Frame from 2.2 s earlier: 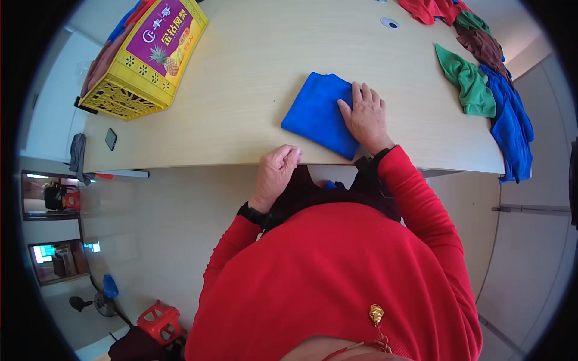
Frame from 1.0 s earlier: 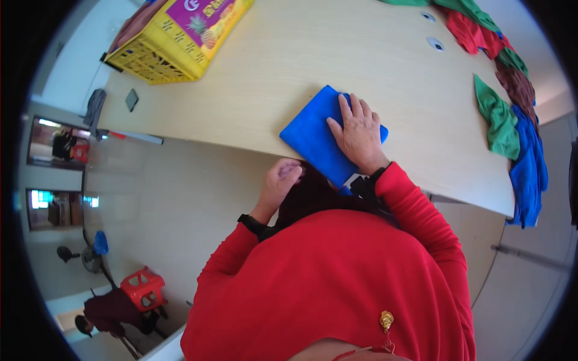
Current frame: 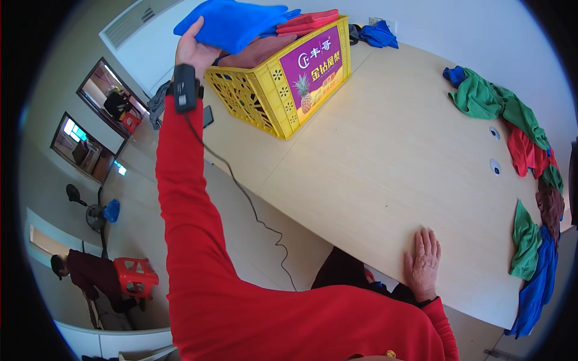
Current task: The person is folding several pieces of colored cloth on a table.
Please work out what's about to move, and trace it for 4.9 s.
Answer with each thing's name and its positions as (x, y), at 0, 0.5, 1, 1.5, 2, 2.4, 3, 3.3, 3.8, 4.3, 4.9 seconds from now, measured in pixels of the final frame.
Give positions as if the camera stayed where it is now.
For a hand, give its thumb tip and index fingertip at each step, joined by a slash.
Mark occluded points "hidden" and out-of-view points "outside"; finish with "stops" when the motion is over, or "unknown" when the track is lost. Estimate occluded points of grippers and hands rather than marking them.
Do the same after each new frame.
folded blue cloth: (233, 23) (257, 43) (259, 47) (242, 41) stops
green cloth: (526, 244) (526, 244) (526, 244) (526, 244) (524, 242) (525, 240) (461, 238) (448, 240) (443, 237) (451, 234) (466, 228)
left hand: (209, 17)/(219, 16) (231, 44)/(228, 47) (255, 53)/(259, 46) (332, 140)/(337, 128) (360, 230)/(368, 219) (359, 230)/(369, 220) (385, 245)/(394, 240) (363, 245)/(367, 242) (363, 242)/(367, 238) (327, 150)/(331, 147) (295, 120)/(301, 121)
right hand: (411, 254)/(421, 232) (410, 251)/(421, 228) (409, 253)/(421, 232) (428, 249)/(433, 239) (528, 260)/(526, 261) (526, 240)/(527, 240) (412, 260)/(411, 253) (475, 258)/(477, 255) (452, 263)/(453, 253) (541, 257)/(540, 252) (557, 266)/(556, 259)

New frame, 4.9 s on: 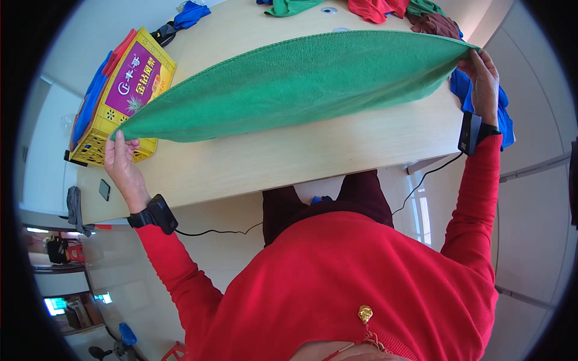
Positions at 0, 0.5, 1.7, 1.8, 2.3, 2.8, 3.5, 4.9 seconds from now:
green cloth: (298, 83) (290, 80) (288, 139) (283, 136) (284, 134) (286, 125) (308, 138) (271, 75)
left hand: (118, 132)/(124, 129) (102, 137)/(109, 135) (200, 99)/(202, 106) (225, 98)/(227, 104) (285, 120)/(278, 118) (301, 133)/(299, 123) (284, 72)/(283, 75) (137, 17)/(143, 21)
right hand: (473, 50)/(465, 46) (473, 44)/(464, 41) (352, 74)/(355, 80) (323, 84)/(327, 87) (291, 115)/(302, 114) (308, 118)/(310, 131) (339, 136)/(342, 141) (393, 32)/(380, 27)

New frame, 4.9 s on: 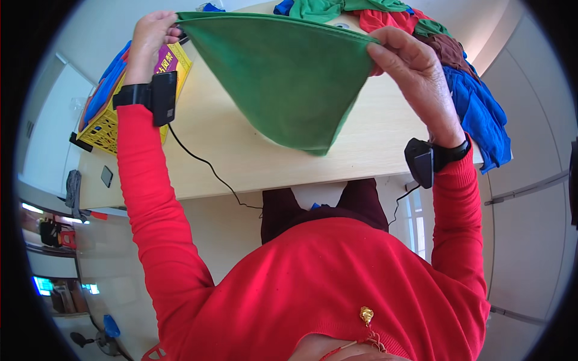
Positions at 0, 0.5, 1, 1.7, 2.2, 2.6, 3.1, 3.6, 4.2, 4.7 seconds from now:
green cloth: (284, 77) (286, 99) (324, 119) (319, 117) (316, 123) (318, 123) stops
left hand: (175, 13)/(179, 17) outside (277, 110)/(275, 111) (279, 161)/(285, 149) (252, 166)/(252, 160) (261, 165)/(260, 159) (259, 165)/(260, 161) (259, 164)/(259, 160) (257, 170)/(260, 164) (286, 146)/(276, 125)
right hand: (374, 47)/(366, 44) (351, 126)/(347, 129) (385, 147)/(384, 147) (392, 139)/(389, 129) (386, 149)/(382, 144) (387, 151)/(383, 147) (387, 153)/(383, 151) (322, 145)/(325, 125) (364, 138)/(374, 120) (319, 124)/(325, 103)

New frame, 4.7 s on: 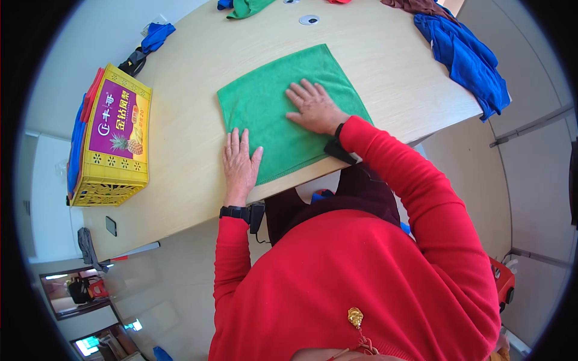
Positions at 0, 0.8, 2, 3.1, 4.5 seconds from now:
green cloth: (291, 114) (288, 114) (287, 107) (297, 112) (296, 139)
left hand: (260, 149)/(243, 130) (262, 107)/(251, 89) (255, 85)/(243, 75) (273, 148)/(258, 129) (248, 195)/(241, 189)
right hand: (289, 115)/(289, 89) (271, 94)/(273, 74) (290, 70)/(291, 54) (323, 127)/(322, 102) (374, 140)/(368, 134)

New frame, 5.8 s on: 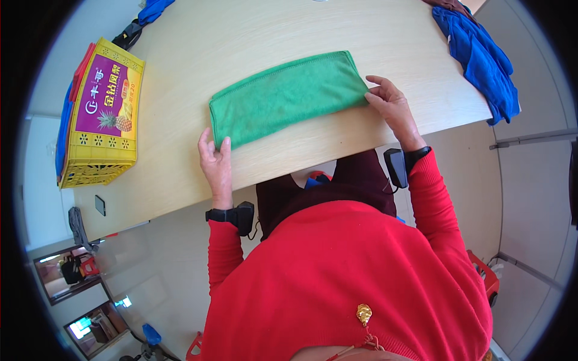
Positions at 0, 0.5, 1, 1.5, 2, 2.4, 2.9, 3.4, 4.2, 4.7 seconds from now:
left hand: (227, 141)/(210, 129) (224, 143)/(208, 128) (217, 145)/(205, 132) (335, 90)/(339, 72) unknown
right hand: (367, 95)/(365, 79) (365, 103)/(358, 91) (365, 107)/(357, 96) (366, 91)/(347, 88) (371, 112)/(355, 113) (386, 104)/(375, 102) (313, 96)/(323, 72) unknown

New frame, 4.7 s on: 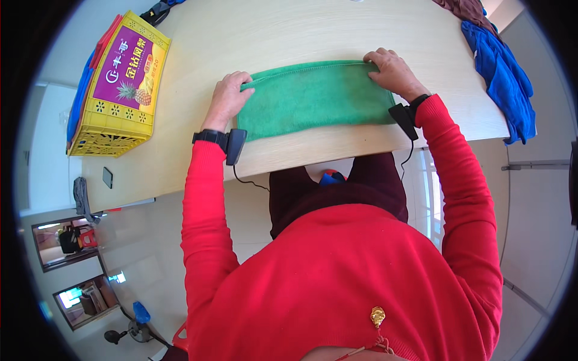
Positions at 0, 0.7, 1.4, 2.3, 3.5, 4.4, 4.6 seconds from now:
green cloth: (314, 96) (315, 99) (315, 118) (311, 98) stops
left hand: (249, 92)/(245, 84) (216, 123)/(209, 120) (202, 66)/(198, 62) (221, 68)/(219, 65) (291, 111)/(290, 91) (293, 92)/(283, 70) (279, 87)/(270, 68)
right hand: (374, 70)/(366, 58) (404, 67)/(400, 60) (406, 25)/(401, 23) (381, 37)/(378, 34) (299, 116)/(298, 86) (300, 92)/(304, 67) (320, 75)/(323, 52)

